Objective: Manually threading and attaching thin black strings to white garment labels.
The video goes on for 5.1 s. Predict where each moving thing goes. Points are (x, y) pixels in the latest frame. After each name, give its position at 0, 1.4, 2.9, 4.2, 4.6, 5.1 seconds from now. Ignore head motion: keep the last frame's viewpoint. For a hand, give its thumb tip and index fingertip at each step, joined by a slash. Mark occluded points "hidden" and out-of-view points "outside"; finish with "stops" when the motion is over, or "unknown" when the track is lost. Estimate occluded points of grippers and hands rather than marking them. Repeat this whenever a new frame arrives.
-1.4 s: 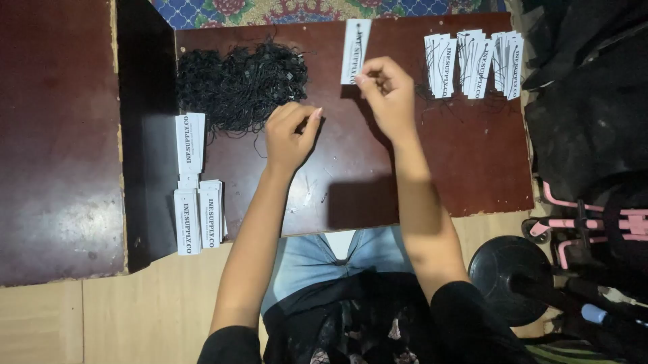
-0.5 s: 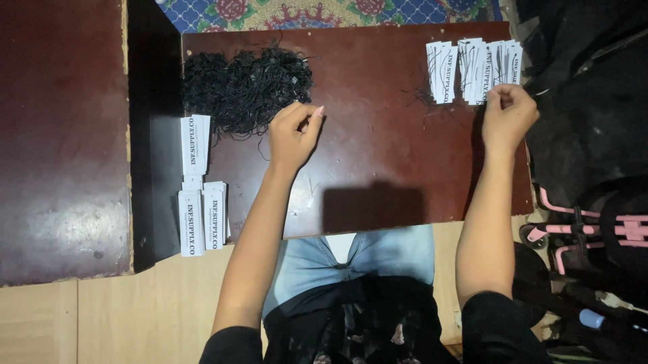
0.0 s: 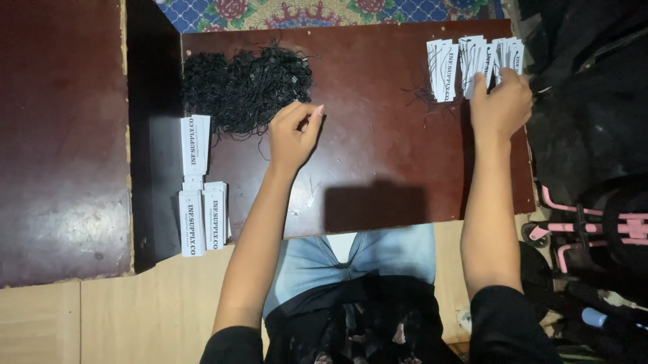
thin black string: hidden hidden (329, 106) (361, 115) (351, 118) hidden
left hand: (319, 108)/(320, 122) (283, 93)/(292, 100) (293, 97)/(295, 96) (279, 94)/(281, 90) (272, 100)/(271, 100) (205, 153)/(196, 143)
right hand: (482, 74)/(500, 73) (339, 113)/(342, 94) (354, 101)/(353, 100) (380, 104)/(382, 104) (349, 125)/(344, 117) (346, 122)/(346, 119)

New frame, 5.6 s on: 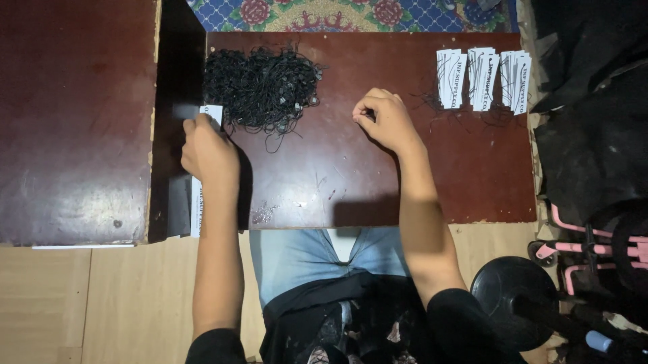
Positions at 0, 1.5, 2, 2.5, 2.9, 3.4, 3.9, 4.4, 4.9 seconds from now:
white printed garment label: (210, 129) (324, 100) (341, 118) (345, 123) (342, 124) (339, 128) (379, 89) (400, 79) (371, 94)
thin black string: hidden hidden hidden hidden hidden hidden (345, 102) (373, 122) (360, 127)
left hand: (218, 140)/(211, 128) (316, 111)/(321, 108) (348, 122)/(338, 101) (350, 128)/(340, 99) (347, 124)/(339, 100) (328, 108)/(329, 112) (314, 114)/(319, 114) (345, 137)/(340, 136) (316, 143)/(334, 140)
right hand: (357, 121)/(358, 118) (354, 101)/(351, 97) (344, 107)/(341, 96) (347, 100)/(344, 94) (349, 100)/(343, 98) (336, 106)/(334, 100) (399, 75)/(396, 72) (430, 69)/(426, 65) (392, 77)/(390, 74)

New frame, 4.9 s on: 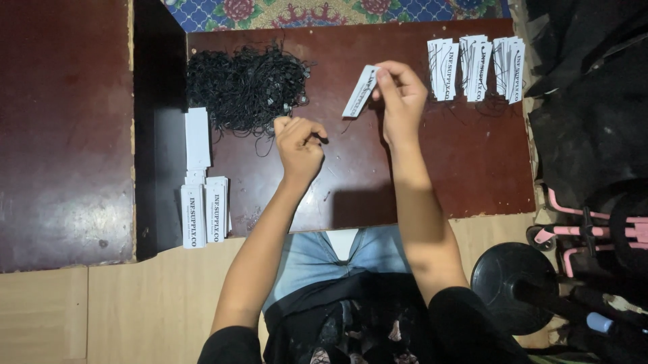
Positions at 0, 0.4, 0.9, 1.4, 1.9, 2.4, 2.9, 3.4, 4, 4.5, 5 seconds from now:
white printed garment label: (359, 91) (344, 107) (333, 98) (323, 89) (409, 49) (450, 61) (448, 68) stops
thin black string: (349, 125) (342, 114) (332, 99) (325, 91) (393, 76) (449, 63) (448, 70) (448, 70) hidden hidden hidden
thin black string: hidden hidden hidden hidden hidden hidden hidden hidden (297, 98) (311, 92) (313, 94)
left hand: (306, 144)/(324, 139) (332, 125)/(335, 116) (332, 114)/(330, 115) (322, 105)/(320, 107) (320, 103)/(321, 109) (321, 103)/(322, 110) (321, 104)/(323, 111) (270, 91)/(277, 95) (277, 90)/(283, 96) (277, 90)/(285, 98) (290, 94)/(295, 98)
right hand: (380, 71)/(378, 68) (352, 84)/(350, 78) (339, 98)/(337, 83) (334, 106)/(331, 98) (417, 75)/(418, 67) (455, 82)/(459, 74) (458, 86)/(465, 79) (355, 92)/(353, 85) (302, 107)/(297, 96) (325, 102)/(316, 96) (317, 99)/(322, 97)

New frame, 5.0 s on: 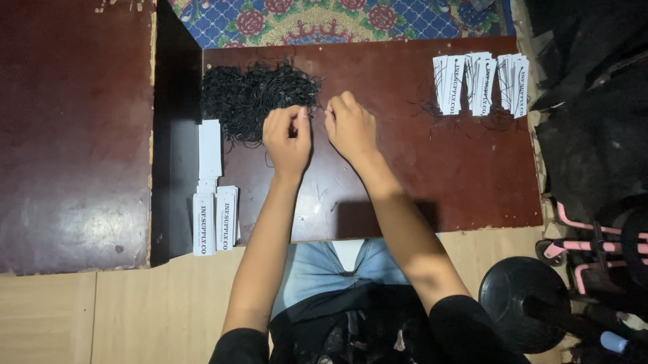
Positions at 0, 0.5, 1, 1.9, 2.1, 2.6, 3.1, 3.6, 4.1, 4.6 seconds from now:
thin black string: (323, 109) (328, 114) (339, 113) (354, 124) (353, 134) (360, 107) (354, 103) stops
left hand: (301, 109)/(306, 114) (314, 116)/(319, 105) (310, 115)/(309, 113) (327, 126)/(329, 103) (355, 142)/(351, 134) (327, 123)/(332, 130) (331, 125)/(333, 131) (267, 125)/(263, 125) (218, 151)/(219, 145) (209, 149)/(205, 131)
right hand: (327, 114)/(331, 113) (338, 117)/(338, 119) (371, 90)/(368, 117) (368, 96)/(370, 113) (363, 107)/(368, 124) (379, 94)/(384, 103) (361, 104)/(359, 91) (358, 98)/(362, 98) stops

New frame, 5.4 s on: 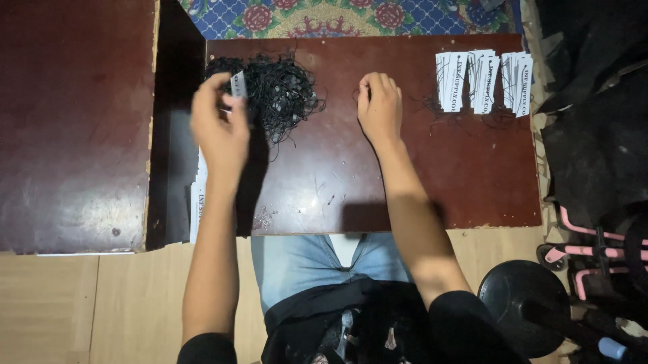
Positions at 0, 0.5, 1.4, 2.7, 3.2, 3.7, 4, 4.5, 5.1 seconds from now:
white printed garment label: (238, 89) (336, 101) (331, 105) (336, 124) (332, 127) (352, 109) (363, 104) (362, 102) (341, 86)
thin black string: (355, 96) (355, 85) hidden hidden hidden (339, 111) (347, 113) (362, 104) (342, 89)
left hand: (240, 100)/(228, 77) (337, 111)/(326, 105) (333, 112)/(325, 102) (336, 110)/(340, 103) (325, 107)/(327, 110) (303, 111)/(309, 112) (321, 114)/(324, 115) (352, 130)/(357, 130) (338, 107)/(343, 103)
right hand: (364, 89)/(365, 89) (365, 86)/(356, 84) (353, 90)/(348, 81) (345, 110)/(335, 94) (341, 110)/(329, 99) (370, 91)/(360, 81) (380, 87)/(372, 77) (374, 83)/(374, 76) (349, 96)/(348, 91)

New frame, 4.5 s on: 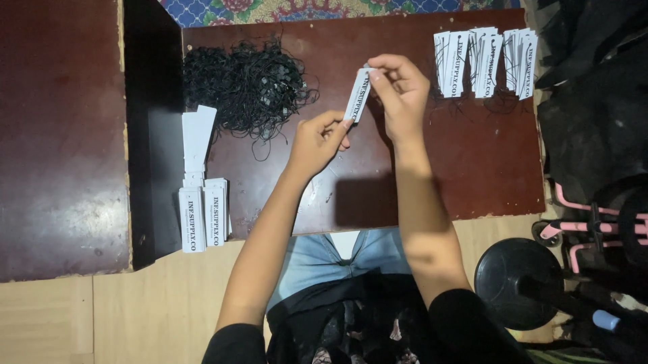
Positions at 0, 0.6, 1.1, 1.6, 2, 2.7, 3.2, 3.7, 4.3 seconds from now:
white printed garment label: (358, 95) (335, 78) (349, 71) (481, 56) (495, 69) stops
thin black string: (358, 97) (336, 81) (403, 77) (456, 73) (491, 71) stops
thin black string: hidden hidden hidden hidden hidden hidden hidden (309, 96) (324, 95)
left hand: (348, 124)/(353, 123) (332, 99)/(337, 95) (338, 106)/(333, 89) (333, 100)/(333, 102) (333, 100)/(333, 104) (332, 100)/(333, 105) (286, 85)/(292, 88) (298, 88)/(301, 85) (312, 101)/(313, 97)
right hand: (371, 71)/(370, 64) (343, 87)/(342, 81) (356, 83)/(352, 78) (483, 81)/(478, 76) (506, 86)/(503, 84) (493, 82)/(497, 78) (331, 111)/(331, 93) (316, 104)/(312, 98) (339, 83)/(332, 83)

